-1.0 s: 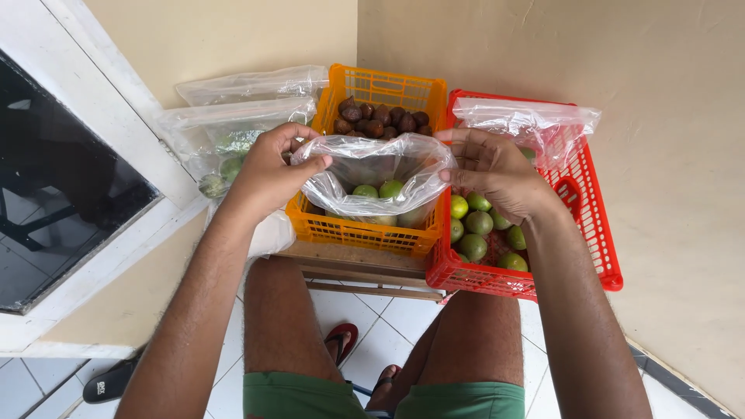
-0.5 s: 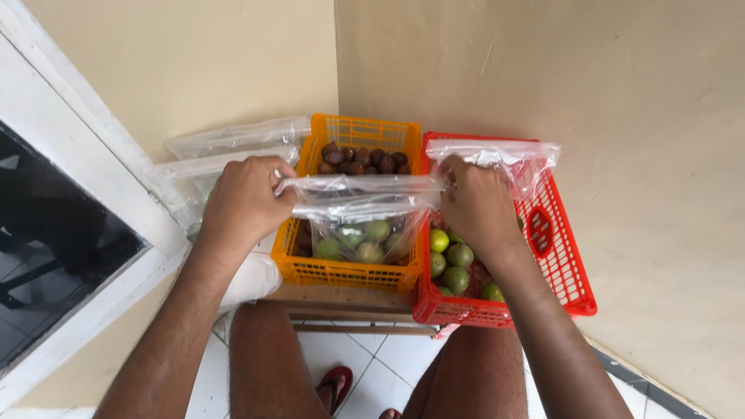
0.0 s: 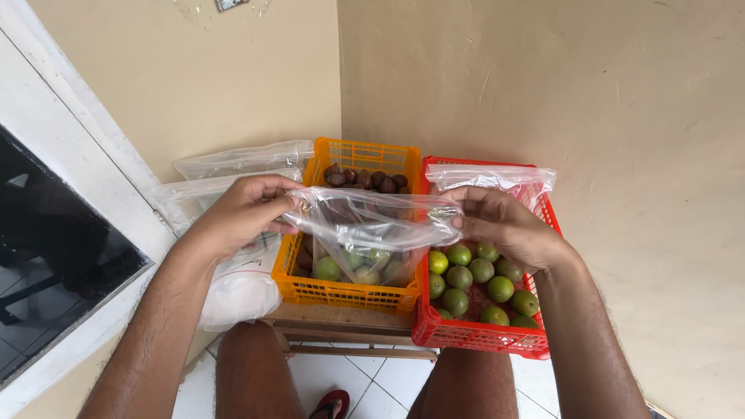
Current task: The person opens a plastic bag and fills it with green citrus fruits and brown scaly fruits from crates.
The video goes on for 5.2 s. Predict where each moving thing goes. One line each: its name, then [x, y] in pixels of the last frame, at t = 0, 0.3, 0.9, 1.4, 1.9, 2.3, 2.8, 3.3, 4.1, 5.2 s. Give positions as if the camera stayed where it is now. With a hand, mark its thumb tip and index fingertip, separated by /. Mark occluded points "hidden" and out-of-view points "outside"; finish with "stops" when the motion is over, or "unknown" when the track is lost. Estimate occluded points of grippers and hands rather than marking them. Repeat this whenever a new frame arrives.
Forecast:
clear zip bag of green citrus: [368, 236] [367, 238] [377, 234] [380, 230] [377, 231] [374, 236] [377, 237] [373, 239] [382, 230] [375, 233]
left hand: [296, 203]/[309, 192] [295, 209]/[302, 200] [329, 199]/[322, 202] [334, 199]/[337, 202] [306, 194]/[306, 186] [315, 210]/[303, 193] [315, 222]/[297, 207] [270, 211]/[288, 200] [287, 181]/[282, 199] [272, 190]/[281, 185]
right hand: [449, 229]/[434, 205] [448, 220]/[438, 202] [429, 229]/[430, 180] [442, 228]/[442, 172] [484, 201]/[468, 181] [467, 209]/[467, 209] [495, 217]/[492, 216] [495, 206]/[512, 220] [504, 198]/[511, 195] [492, 190]/[501, 205]

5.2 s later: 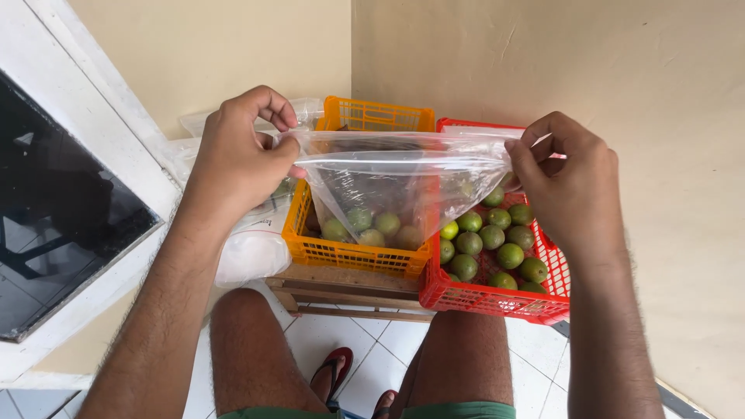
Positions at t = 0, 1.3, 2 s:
left hand: [285, 140]/[294, 135] [274, 127]/[289, 150] [295, 146]/[290, 148]
right hand: [515, 146]/[524, 162] [517, 140]/[523, 134] [532, 141]/[522, 158]

